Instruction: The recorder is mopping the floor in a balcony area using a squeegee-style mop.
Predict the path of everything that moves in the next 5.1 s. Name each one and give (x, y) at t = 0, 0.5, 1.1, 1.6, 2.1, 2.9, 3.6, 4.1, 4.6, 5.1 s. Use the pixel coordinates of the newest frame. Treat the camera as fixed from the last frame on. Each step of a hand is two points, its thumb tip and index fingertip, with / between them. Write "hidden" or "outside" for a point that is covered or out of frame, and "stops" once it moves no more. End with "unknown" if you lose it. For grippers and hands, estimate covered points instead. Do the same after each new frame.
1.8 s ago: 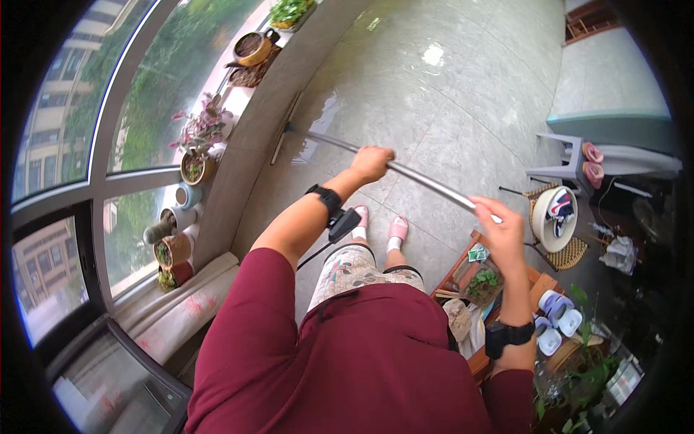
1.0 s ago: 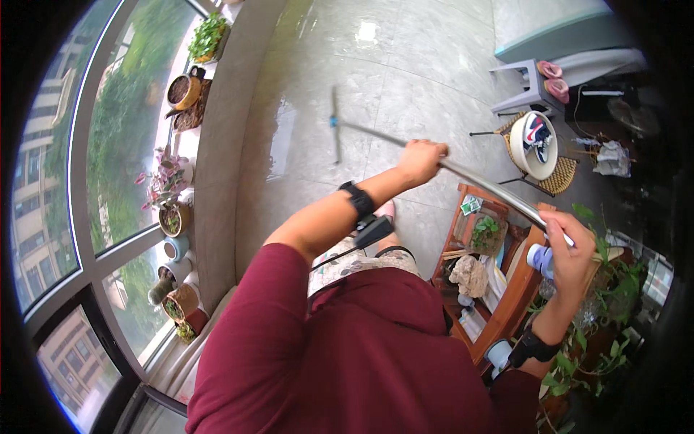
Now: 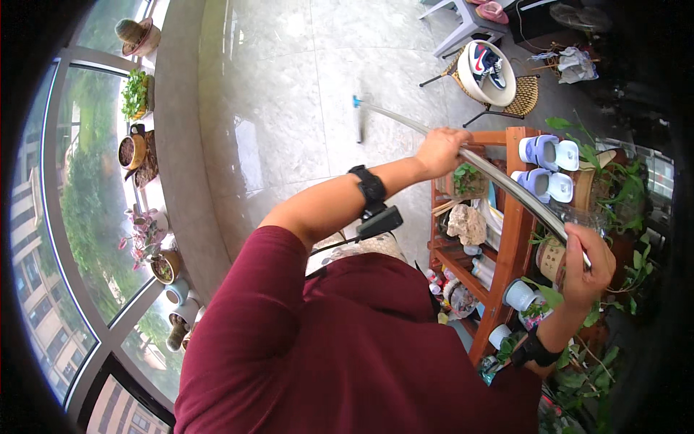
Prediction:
squeegee mop with long metal handle: (419, 128) (391, 130) (236, 159) (265, 232) (260, 138) (331, 14) (323, 25) (276, 15) (264, 40) outside
left hand: (461, 155)/(467, 141) (427, 160)/(431, 152) (288, 155)/(290, 143) (278, 238)/(273, 236) (272, 152)/(267, 152) (365, 39)/(366, 35) (364, 43)/(366, 38) (321, 30)/(321, 24) (268, 70)/(266, 67) outside
right hand: (570, 236)/(570, 229) (504, 219)/(506, 213) (385, 163)/(380, 159) (269, 198)/(269, 195) (275, 70)/(274, 72) (473, 11)/(469, 9) outside outside outside outside

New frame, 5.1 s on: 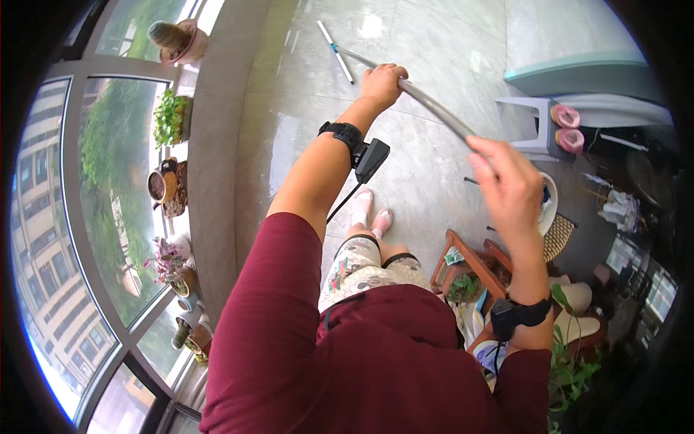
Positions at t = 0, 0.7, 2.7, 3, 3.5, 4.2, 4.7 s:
squeegee mop with long metal handle: (407, 86) (418, 186) (584, 177) (566, 239) (548, 217) (553, 136) (550, 109)
left hand: (399, 83)/(405, 79) (397, 194)/(397, 184) (553, 173)/(562, 166) (532, 248)/(539, 248) (510, 222)/(515, 226) (538, 179)/(542, 181) (541, 143)/(545, 144)
right hand: (477, 157)/(478, 146) (511, 186)/(507, 180) (646, 260)/(647, 255) (633, 307)/(632, 304) (617, 296)/(619, 291) (614, 264)/(612, 267) (616, 206)/(614, 202)

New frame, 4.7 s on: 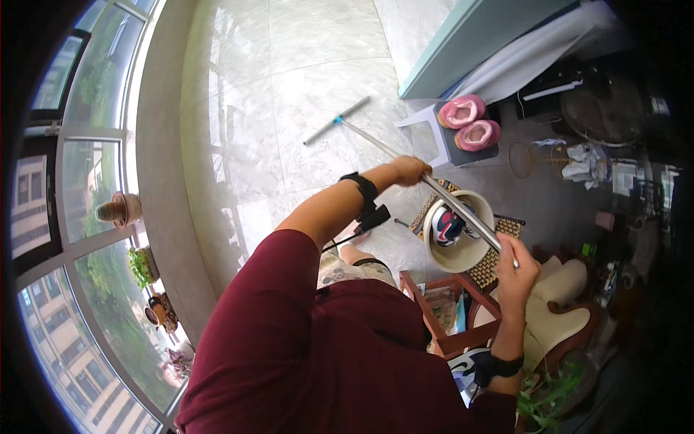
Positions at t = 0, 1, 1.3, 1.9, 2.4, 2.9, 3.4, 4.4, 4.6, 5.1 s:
squeegee mop with long metal handle: (390, 152) (213, 224) (188, 166) (169, 127) (252, 91) (280, 4) (236, 85) (216, 34) (275, 12) (296, 31)
left hand: (418, 180)/(426, 176) (233, 232)/(232, 230) (213, 172)/(211, 164) (219, 106)/(210, 94) (277, 112)/(273, 106) (298, 16)/(295, 16) (253, 111)/(251, 106) (261, 36)/(263, 31) (327, 14)/(333, 8) (345, 47)/(350, 44)
right hand: (503, 242)/(501, 235) (205, 191)/(204, 186) (173, 114)/(174, 112) (192, 38)/(186, 36) (269, 10)/(264, 12) outside (263, 21)/(260, 24) outside outside outside

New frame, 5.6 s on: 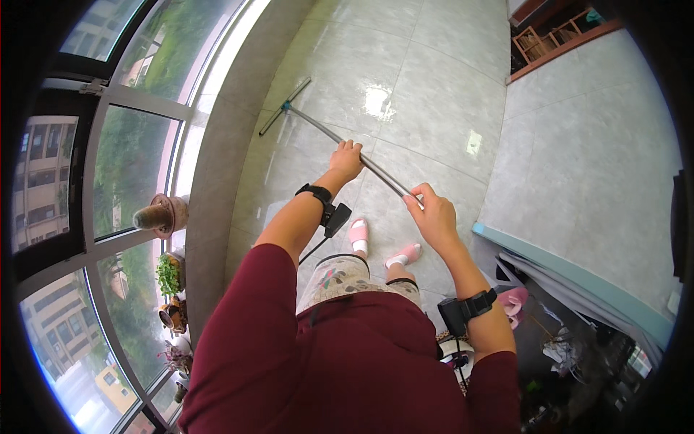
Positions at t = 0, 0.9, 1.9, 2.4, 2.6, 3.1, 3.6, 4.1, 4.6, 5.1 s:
squeegee mop with long metal handle: (334, 137) (279, 152) (182, 103) (151, 106) (191, 74) (152, 106) (201, 26) (205, 23) (285, 25) (320, 114)
left hand: (360, 160)/(360, 150) (351, 144)/(337, 144) (260, 80)/(244, 84) (223, 66)/(216, 70) (240, 30)/(231, 38) (223, 69)/(213, 74) (286, 5)/(276, 7) (287, 27)/(283, 25) (367, 59)/(364, 54) (324, 140)/(320, 136)
right hand: (410, 200)/(418, 198) (554, 99)/(545, 102) outside unknown

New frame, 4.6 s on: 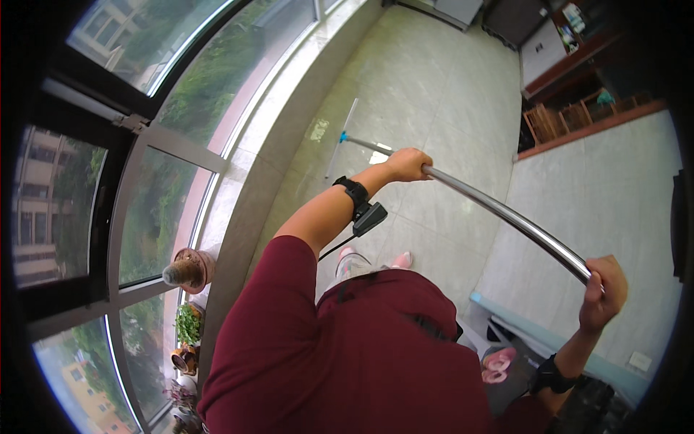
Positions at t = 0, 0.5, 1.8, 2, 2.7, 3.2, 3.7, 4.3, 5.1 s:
squeegee mop with long metal handle: (384, 151) (382, 223) (532, 255) (514, 226) (400, 163) (492, 184) (497, 210) (403, 153) (454, 317)
left hand: (430, 179)/(427, 172) (368, 231)/(364, 226) (512, 260)/(513, 258) (494, 232)/(494, 229) (378, 171)/(382, 168) (477, 194)/(482, 192) (485, 221)/(487, 218) (390, 159)/(391, 156) (438, 303)/(442, 300)
right hand: (594, 270)/(592, 265) (463, 248)/(470, 244) (567, 296)/(573, 292) (561, 275)/(566, 272) (459, 191)/(465, 187) (545, 225)/(547, 224) (516, 241)/(525, 234) (440, 200)/(447, 197) (476, 387)/(479, 386)

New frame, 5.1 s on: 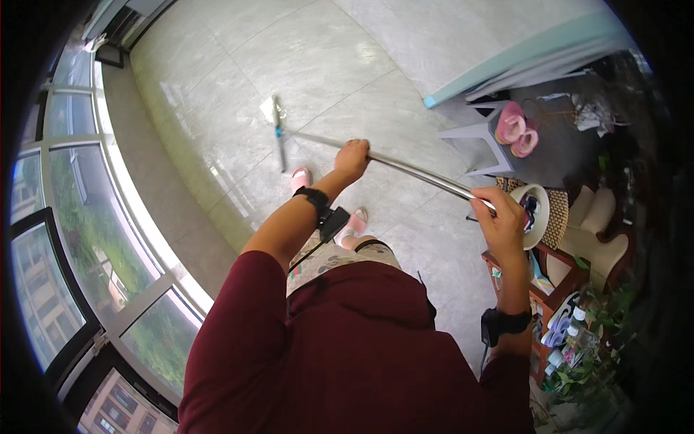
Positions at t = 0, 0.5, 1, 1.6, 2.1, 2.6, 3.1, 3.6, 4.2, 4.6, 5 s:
squeegee mop with long metal handle: (374, 156) (478, 179) (375, 157) (262, 139) (265, 167) (202, 151) (176, 173) (169, 67) outside outside (188, 4)
left hand: (368, 158)/(366, 151) (466, 174)/(470, 167) (385, 158)/(380, 150) (326, 153)/(323, 146) (319, 185)/(321, 181) (228, 153)/(227, 149) (211, 181)/(207, 185) (191, 84)/(193, 80) outside outside (211, 21)/(211, 17)
right hand: (475, 202)/(478, 196) (510, 256)/(519, 251) (432, 238)/(433, 234) (433, 183)/(430, 178) (401, 216)/(395, 210) (230, 127)/(226, 113) (142, 131)/(145, 123) (168, 27)/(167, 21) outside outside outside

